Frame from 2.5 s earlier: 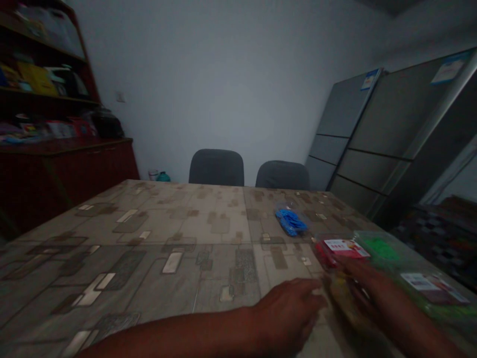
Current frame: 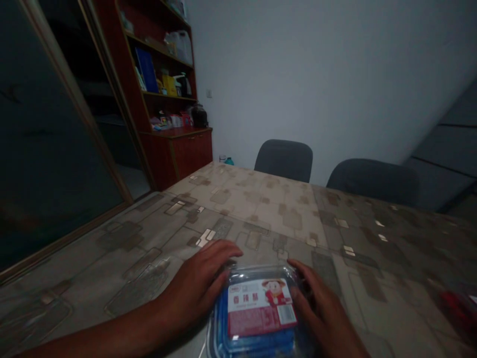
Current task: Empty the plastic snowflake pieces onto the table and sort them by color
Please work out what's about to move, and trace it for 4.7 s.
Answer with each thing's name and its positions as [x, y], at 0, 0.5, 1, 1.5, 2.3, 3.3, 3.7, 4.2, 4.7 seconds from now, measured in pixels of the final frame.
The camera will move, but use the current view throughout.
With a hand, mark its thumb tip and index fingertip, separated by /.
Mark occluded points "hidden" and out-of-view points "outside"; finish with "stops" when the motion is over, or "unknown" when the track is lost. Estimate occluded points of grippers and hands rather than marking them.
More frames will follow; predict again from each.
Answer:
clear plastic tub of blue snowflake pieces: [257, 322] [262, 326] [278, 333] [282, 335] [284, 338] [280, 334] [282, 335] [288, 328] [298, 317]
clear labeled lid of the blue tub: [259, 306] [264, 315] [280, 326] [282, 329] [282, 329] [279, 325] [279, 324] [281, 316] [286, 302]
left hand: [231, 272]/[241, 259] [240, 271]/[233, 282] [254, 291]/[248, 281] [258, 292]/[248, 286] [253, 280]/[248, 286] [262, 332]/[283, 319] [268, 335]/[284, 323] [264, 333]/[285, 323] [270, 318]/[296, 305]
right hand: [293, 285]/[287, 262] [302, 291]/[292, 271] [318, 293]/[305, 286] [321, 284]/[306, 293] [312, 288]/[303, 301] [290, 357]/[290, 302] [298, 341]/[287, 309] outside/[289, 337] [318, 344]/[300, 315]

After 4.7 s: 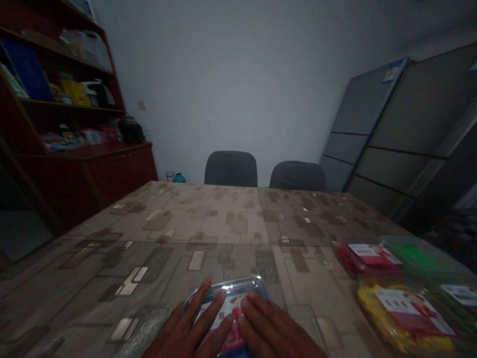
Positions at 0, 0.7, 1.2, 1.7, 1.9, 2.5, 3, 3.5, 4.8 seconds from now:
clear plastic tub of blue snowflake pieces: [230, 327] [321, 226] [326, 229] [334, 228] [334, 228] [336, 230] [340, 229] [336, 229] [265, 227]
clear labeled lid of the blue tub: [229, 316] [320, 214] [326, 220] [334, 219] [335, 219] [336, 219] [338, 219] [336, 219] [263, 215]
left hand: [213, 343]/[235, 314] [314, 230]/[315, 219] [316, 233]/[318, 219] [324, 231]/[322, 223] [324, 231]/[323, 224] [328, 237]/[329, 229] [334, 235]/[333, 229] [324, 234]/[330, 225] unknown
right hand: [254, 344]/[239, 323] [332, 226]/[324, 221] [334, 226]/[332, 222] [344, 224]/[343, 219] [346, 227]/[343, 223] [341, 227]/[339, 222] [345, 227]/[344, 224] [346, 224]/[345, 219] [277, 224]/[279, 220]

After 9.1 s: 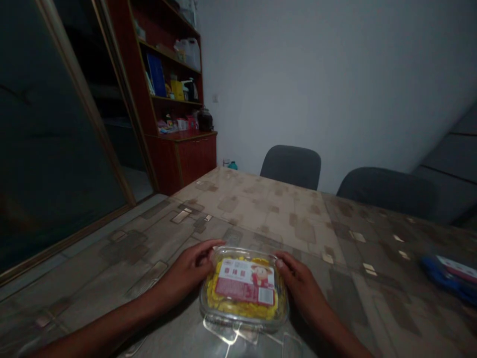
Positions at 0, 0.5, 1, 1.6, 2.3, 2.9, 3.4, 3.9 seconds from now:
clear plastic tub for yellow pieces: [244, 292] [248, 277] [240, 286] [245, 289] [258, 314] [256, 323] [253, 320] [253, 318]
clear labeled lid of the yellow tub: [245, 281] [251, 266] [242, 278] [247, 281] [258, 306] [256, 314] [254, 310] [254, 308]
bunch of yellow snowflake pieces: [244, 293] [248, 277] [238, 287] [243, 289] [257, 316] [255, 325] [253, 322] [253, 322]
left hand: [223, 263]/[226, 246] [216, 318]/[222, 232] [221, 333]/[208, 233] [238, 319]/[231, 233] [225, 274]/[227, 274] [223, 283]/[217, 278] [225, 291]/[229, 268] outside/[221, 260]
right hand: [274, 260]/[266, 263] [279, 254]/[271, 255] [255, 241]/[244, 241] [229, 235]/[228, 244] [253, 266]/[247, 272] [248, 272]/[242, 277] [242, 268]/[237, 272] [227, 268]/[227, 271]

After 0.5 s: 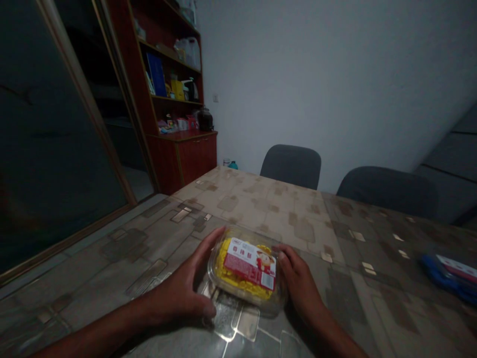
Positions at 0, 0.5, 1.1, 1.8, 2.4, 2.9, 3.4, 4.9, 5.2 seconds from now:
clear plastic tub for yellow pieces: [247, 275] [238, 284] [243, 286] [256, 312] [254, 320] [252, 318] [251, 316] [260, 315] [260, 312]
clear labeled lid of the yellow tub: [249, 265] [240, 276] [245, 279] [257, 303] [254, 311] [253, 308] [252, 306] [262, 303] [262, 301]
bunch of yellow snowflake pieces: [246, 275] [237, 285] [242, 287] [255, 314] [253, 322] [251, 320] [251, 319] [260, 316] [260, 313]
left hand: [214, 315]/[221, 231] [219, 330]/[206, 231] [236, 316]/[230, 231] [223, 272]/[226, 272] [221, 281]/[216, 276] [224, 288]/[228, 266] outside/[220, 258] [259, 350]/[256, 357] [264, 356]/[265, 351]
right hand: [277, 252]/[270, 253] [254, 240]/[242, 239] [227, 233]/[226, 242] [252, 265]/[246, 271] [246, 270]/[241, 275] [241, 266]/[235, 270] [226, 267]/[226, 269] [294, 349]/[297, 352] [295, 346]/[290, 347]

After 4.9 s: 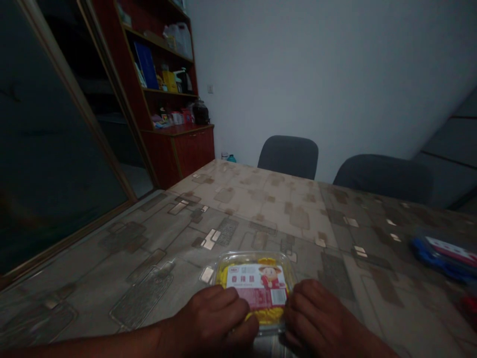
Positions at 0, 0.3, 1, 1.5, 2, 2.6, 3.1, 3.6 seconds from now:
clear plastic tub for yellow pieces: [253, 295] [253, 293] [255, 287] [254, 284] [255, 286] [254, 289] [254, 288] [253, 285]
clear labeled lid of the yellow tub: [255, 284] [255, 283] [256, 278] [255, 275] [255, 278] [255, 281] [256, 278] [257, 273]
bunch of yellow snowflake pieces: [253, 296] [253, 294] [255, 288] [253, 284] [253, 288] [253, 290] [253, 289] [252, 286]
left hand: [251, 325]/[249, 331] [255, 329]/[257, 326] [225, 323]/[239, 316] [224, 310]/[231, 302] [227, 322]/[219, 240] [233, 315]/[236, 244] [236, 329]/[234, 234] [245, 301]/[245, 249]
right hand: [284, 323]/[288, 326] [284, 320]/[281, 322] [283, 313]/[279, 315] [304, 317]/[285, 304] [277, 285]/[271, 295] [232, 243]/[230, 248] [234, 239]/[234, 246] [237, 230]/[240, 236]

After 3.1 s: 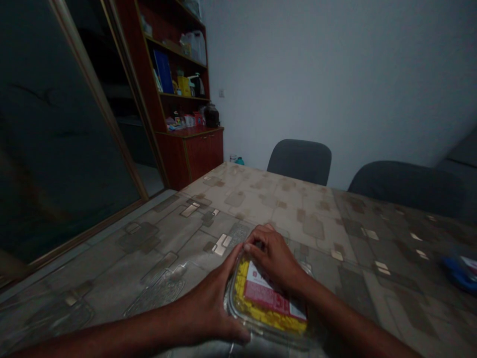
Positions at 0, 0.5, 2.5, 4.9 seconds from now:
clear plastic tub for yellow pieces: [269, 301] [268, 298] [251, 226] hidden
clear labeled lid of the yellow tub: [271, 290] [274, 286] [342, 298] [155, 278]
bunch of yellow snowflake pieces: [268, 302] [267, 299] [271, 243] [295, 288]
left hand: [252, 348]/[247, 242] [260, 316]/[259, 258] [252, 228]/[262, 206] unknown
right hand: [247, 247]/[247, 254] [252, 238]/[255, 245] [335, 257]/[331, 251] [194, 246]/[206, 237]

